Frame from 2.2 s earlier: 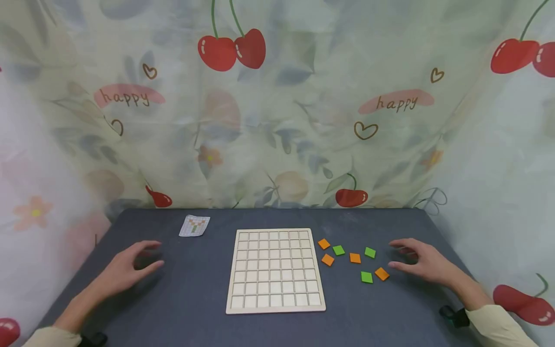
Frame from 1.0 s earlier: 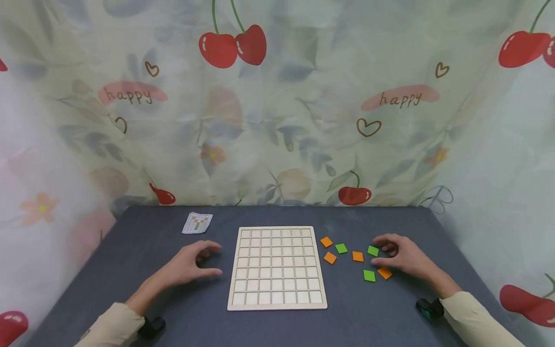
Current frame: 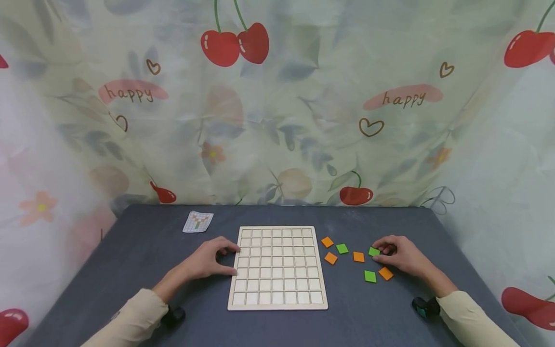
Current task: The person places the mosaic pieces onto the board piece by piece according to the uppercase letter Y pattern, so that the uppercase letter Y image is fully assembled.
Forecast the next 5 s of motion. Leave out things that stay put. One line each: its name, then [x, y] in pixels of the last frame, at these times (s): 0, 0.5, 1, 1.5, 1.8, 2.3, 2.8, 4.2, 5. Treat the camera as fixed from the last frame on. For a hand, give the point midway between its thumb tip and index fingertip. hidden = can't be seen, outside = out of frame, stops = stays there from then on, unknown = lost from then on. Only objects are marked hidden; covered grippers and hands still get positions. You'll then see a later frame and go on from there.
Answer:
green square mosaic tile: [374, 252] [375, 253] [378, 251] [373, 253] [364, 254] [348, 260] [336, 270] [301, 281] [285, 282]
right hand: [369, 250] [370, 250] [373, 249] [369, 251] [361, 252] [346, 258] [334, 266] [300, 278] [284, 279]

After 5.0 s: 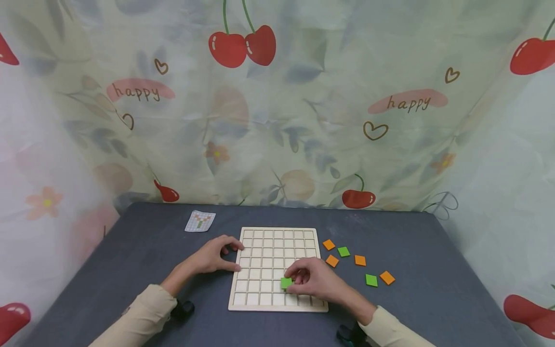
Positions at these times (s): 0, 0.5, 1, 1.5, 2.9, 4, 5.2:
right hand: [286, 280] [281, 282] [279, 282] [277, 281] [294, 275] [344, 274] [369, 274]

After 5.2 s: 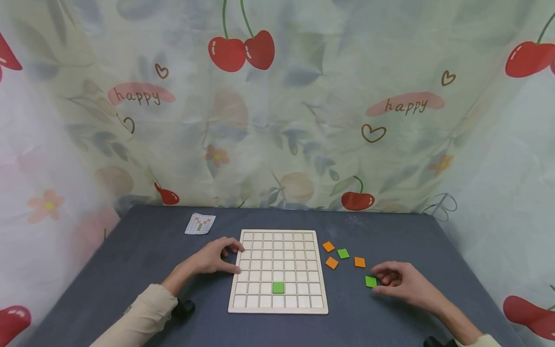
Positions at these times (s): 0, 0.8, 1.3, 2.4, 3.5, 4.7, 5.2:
green square mosaic tile: [371, 281] [370, 280] [370, 281] [362, 277] [339, 277] [305, 275] [290, 275]
right hand: [369, 276] [365, 278] [364, 279] [357, 273] [335, 274] [303, 272] [288, 272]

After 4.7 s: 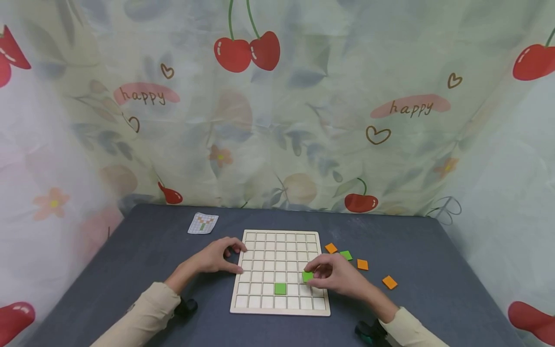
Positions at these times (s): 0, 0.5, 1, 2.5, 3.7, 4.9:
green square mosaic tile: [308, 277] [292, 277] [284, 278] stops
right hand: [305, 274] [290, 274] [282, 275] [278, 273] [280, 272] [331, 270]

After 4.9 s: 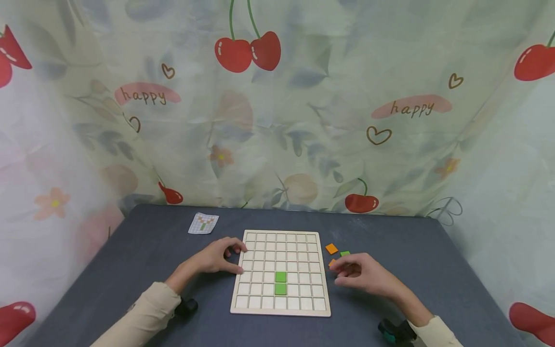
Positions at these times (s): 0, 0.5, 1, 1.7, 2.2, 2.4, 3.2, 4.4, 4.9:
green square mosaic tile: [345, 254] [345, 254] [345, 254] [345, 254] [346, 256] [346, 257] [347, 255] [338, 260] [326, 265]
right hand: [332, 271] [350, 262] [352, 254] [344, 252] [342, 254] [342, 254] [343, 254] [334, 258] [323, 263]

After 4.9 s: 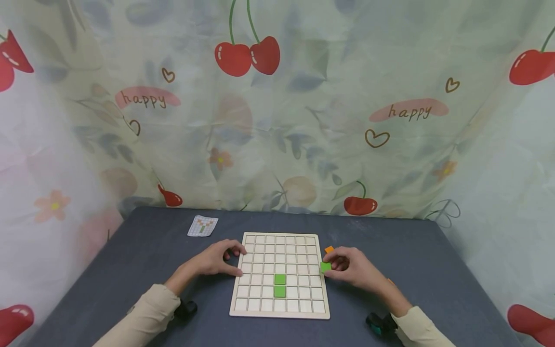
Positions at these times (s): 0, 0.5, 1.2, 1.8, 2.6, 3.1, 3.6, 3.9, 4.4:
green square mosaic tile: [325, 267] [313, 268] [298, 267] [288, 268] [283, 267] stops
right hand: [323, 265] [311, 267] [295, 265] [286, 266] [280, 265] [278, 264] [276, 264] [277, 265] [285, 262]

